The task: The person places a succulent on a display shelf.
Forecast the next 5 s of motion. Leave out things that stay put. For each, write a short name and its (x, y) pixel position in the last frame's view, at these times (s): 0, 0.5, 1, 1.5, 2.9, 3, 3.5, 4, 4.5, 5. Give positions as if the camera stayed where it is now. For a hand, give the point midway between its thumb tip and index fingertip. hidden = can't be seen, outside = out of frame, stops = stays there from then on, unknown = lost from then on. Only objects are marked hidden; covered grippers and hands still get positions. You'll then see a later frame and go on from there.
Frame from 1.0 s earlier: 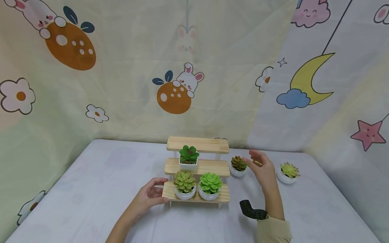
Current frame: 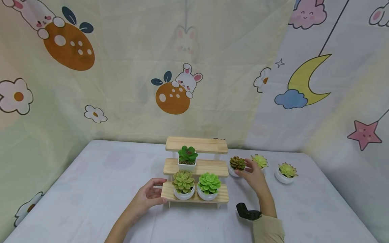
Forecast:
reddish-green succulent in round white pot: (236, 167) (237, 167) (237, 167) (237, 166) (242, 158) (243, 157) (244, 154) (238, 153) (235, 153) (215, 155)
right hand: (242, 165) (241, 168) (240, 168) (240, 169) (246, 160) (246, 160) (246, 157) (240, 155) (236, 155) (217, 158)

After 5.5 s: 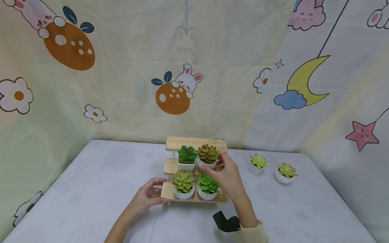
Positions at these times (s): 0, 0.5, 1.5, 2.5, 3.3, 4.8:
right hand: (210, 159) (209, 161) (211, 162) (222, 160) (259, 156) (266, 168)

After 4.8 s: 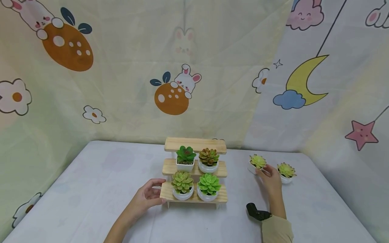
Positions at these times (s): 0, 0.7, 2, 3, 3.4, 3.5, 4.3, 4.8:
pale green succulent in square white pot: (257, 164) (256, 164) (246, 149) (217, 135) (203, 132) (200, 132) (188, 136) (186, 136)
right hand: (266, 168) (263, 168) (255, 152) (224, 137) (210, 132) (206, 132) (194, 136) (192, 135)

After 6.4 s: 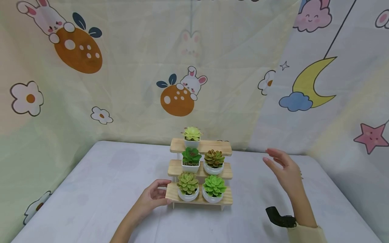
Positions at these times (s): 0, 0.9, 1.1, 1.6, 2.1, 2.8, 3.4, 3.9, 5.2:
pale green succulent in round white pot: (291, 176) (291, 176) (291, 176) (291, 176) (291, 176) (291, 175) (292, 176) (292, 176) (287, 163)
right hand: (268, 154) (297, 163) (299, 167) (300, 175) (298, 178) (298, 179) (298, 179) (297, 179) (292, 168)

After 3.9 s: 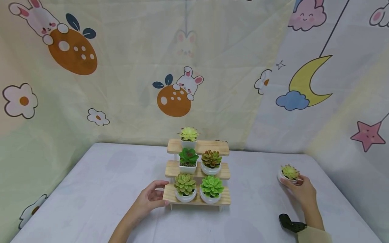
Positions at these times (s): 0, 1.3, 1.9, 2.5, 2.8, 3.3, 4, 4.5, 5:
pale green succulent in round white pot: (289, 175) (284, 163) (276, 158) (265, 155) (256, 155) (241, 147) (218, 138) (214, 137) hidden
right hand: (295, 178) (290, 167) (282, 162) (269, 159) (261, 158) (244, 150) (223, 140) (218, 139) unknown

